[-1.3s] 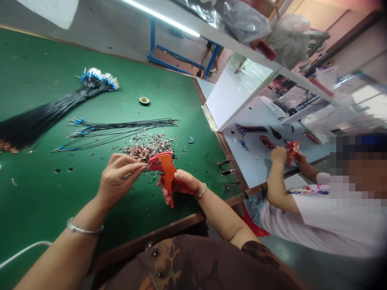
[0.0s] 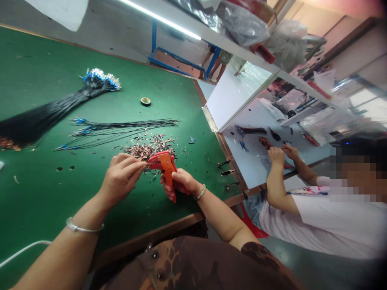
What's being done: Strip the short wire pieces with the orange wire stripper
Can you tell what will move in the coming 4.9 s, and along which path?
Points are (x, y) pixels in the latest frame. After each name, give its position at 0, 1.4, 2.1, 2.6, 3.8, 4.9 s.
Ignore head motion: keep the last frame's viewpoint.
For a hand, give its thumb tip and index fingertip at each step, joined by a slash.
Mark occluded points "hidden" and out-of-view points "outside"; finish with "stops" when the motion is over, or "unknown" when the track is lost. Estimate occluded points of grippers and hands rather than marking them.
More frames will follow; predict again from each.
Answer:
orange wire stripper: (167, 165) (150, 202) (150, 202) (150, 202) (150, 202) (176, 156)
short black wire with blue terminal: (147, 164) (149, 162) (156, 165) (150, 164) (145, 160) (137, 157)
left hand: (145, 168)/(147, 166) (145, 169)/(149, 168) (153, 171)/(156, 171) (148, 168)/(151, 167) (144, 165)/(145, 162) (135, 161)/(137, 157)
right hand: (173, 174)/(163, 182) (153, 154)/(155, 171) (159, 154)/(162, 170) (169, 148)/(170, 167) (165, 155)/(162, 153) (182, 165)/(169, 165)

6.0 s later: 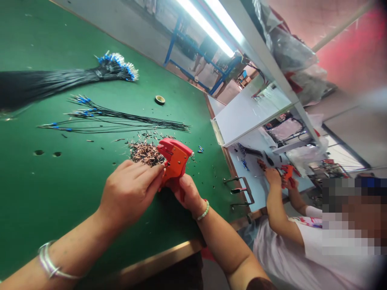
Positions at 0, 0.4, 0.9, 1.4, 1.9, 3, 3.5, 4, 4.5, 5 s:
orange wire stripper: (176, 162) (176, 163) (175, 164) (186, 156) (182, 165) (183, 167) (182, 166) (180, 167) (182, 167) (184, 166)
short black wire with blue terminal: (164, 165) (164, 168) (165, 170) (161, 164) (153, 157) (153, 157) (155, 159) stops
left hand: (163, 174)/(165, 170) (164, 176)/(164, 177) (163, 176)/(162, 180) (159, 171)/(162, 166) (149, 161)/(153, 160) (153, 159)/(153, 155) (158, 160)/(153, 166) (151, 161)/(148, 164) stops
right hand: (179, 177)/(162, 173) (182, 179)/(163, 175) (179, 182)/(166, 184) (188, 170)/(173, 168) (181, 183)/(170, 179) (185, 181)/(166, 185) (181, 179)/(168, 184) (179, 181)/(166, 184) (190, 180)/(163, 186) (191, 175)/(166, 188)

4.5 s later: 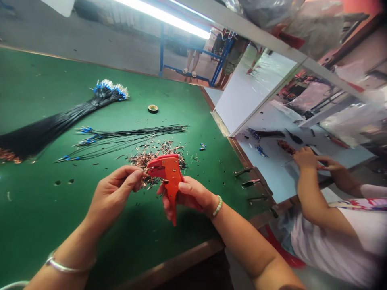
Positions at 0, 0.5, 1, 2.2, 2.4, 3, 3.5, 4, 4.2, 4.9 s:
orange wire stripper: (171, 172) (172, 172) (171, 173) (171, 173) (150, 231) (151, 237) (151, 237) (151, 237) (149, 238) (166, 183)
short black wire with blue terminal: (145, 170) (145, 171) (144, 172) (133, 168) (129, 167) (162, 186) (149, 178) (137, 170) (131, 167) (132, 168)
left hand: (142, 174)/(142, 176) (141, 173)/(142, 177) (143, 172)/(144, 178) (134, 167)/(132, 169) (129, 166)/(129, 170) (163, 190)/(160, 189) (151, 178)/(148, 182) (137, 171)/(137, 174) (131, 169)/(129, 169) (130, 171)/(131, 170)
right hand: (180, 185)/(158, 194) (181, 179)/(161, 196) (173, 189)/(162, 197) (175, 187)/(160, 189) (167, 240)/(158, 221) (169, 185)/(169, 192) (191, 158)/(193, 172) (162, 220)/(167, 196) (166, 239)/(167, 219) (161, 212)/(153, 192)

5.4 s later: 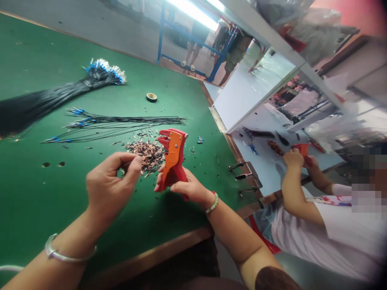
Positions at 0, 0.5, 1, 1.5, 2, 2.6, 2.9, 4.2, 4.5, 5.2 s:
orange wire stripper: (173, 153) (168, 156) (167, 158) (166, 160) (167, 159) (183, 146) (174, 158) (171, 162) stops
short black wire with blue terminal: (142, 158) (145, 161) (156, 166) (157, 166) (157, 167) (149, 160) (145, 155) stops
left hand: (140, 159)/(139, 161) (142, 164)/(145, 168) (152, 169)/(154, 170) (155, 173)/(158, 174) (155, 170)/(158, 174) (149, 160)/(149, 161) (143, 158)/(143, 155) (148, 159)/(146, 156) (144, 155)/(139, 152) (144, 158)/(142, 169)
right hand: (168, 191)/(162, 172) (164, 194)/(158, 173) (163, 198)/(156, 176) (162, 193)/(160, 185) (162, 190)/(164, 186) (183, 173)/(170, 164) (175, 185)/(163, 177) (172, 180)/(165, 185) (172, 181)/(167, 185) (170, 183)/(165, 187)

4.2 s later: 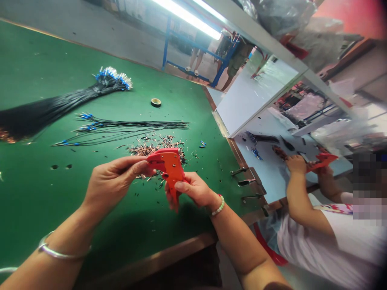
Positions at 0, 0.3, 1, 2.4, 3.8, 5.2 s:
orange wire stripper: (172, 167) (173, 166) (171, 168) (168, 167) (171, 165) (148, 212)
left hand: (151, 164)/(149, 161) (146, 160)/(142, 156) (146, 163)/(144, 174) (143, 156)/(140, 175) (140, 157)/(141, 167) (148, 163)/(146, 169)
right hand: (173, 185)/(167, 190) (173, 186)/(168, 189) (171, 188)/(167, 192) (168, 192)/(159, 190) (176, 187)/(162, 186) (155, 218)/(157, 196)

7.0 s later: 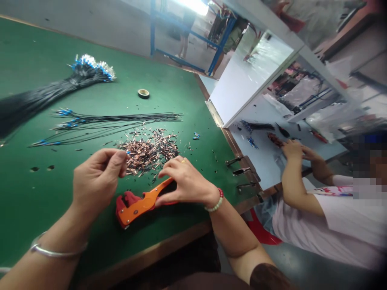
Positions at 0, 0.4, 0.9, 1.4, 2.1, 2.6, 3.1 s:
orange wire stripper: (139, 207) (142, 205) (161, 152) (158, 158) (155, 161) stops
short black wire with blue terminal: (128, 153) (123, 149) (132, 156) (144, 165) (147, 165) (150, 167) (150, 169)
left hand: (125, 154)/(128, 161) (120, 151)/(123, 155) (133, 158)/(131, 160) (140, 166)/(142, 169) (144, 169)/(146, 174) (146, 171)/(147, 175) (148, 174)/(147, 180)
right hand: (155, 204)/(161, 180) (167, 207)/(164, 188) (165, 185)/(151, 165) (161, 184)/(146, 169) (156, 185)/(148, 179) (156, 186)/(149, 180) (157, 185)/(153, 185)

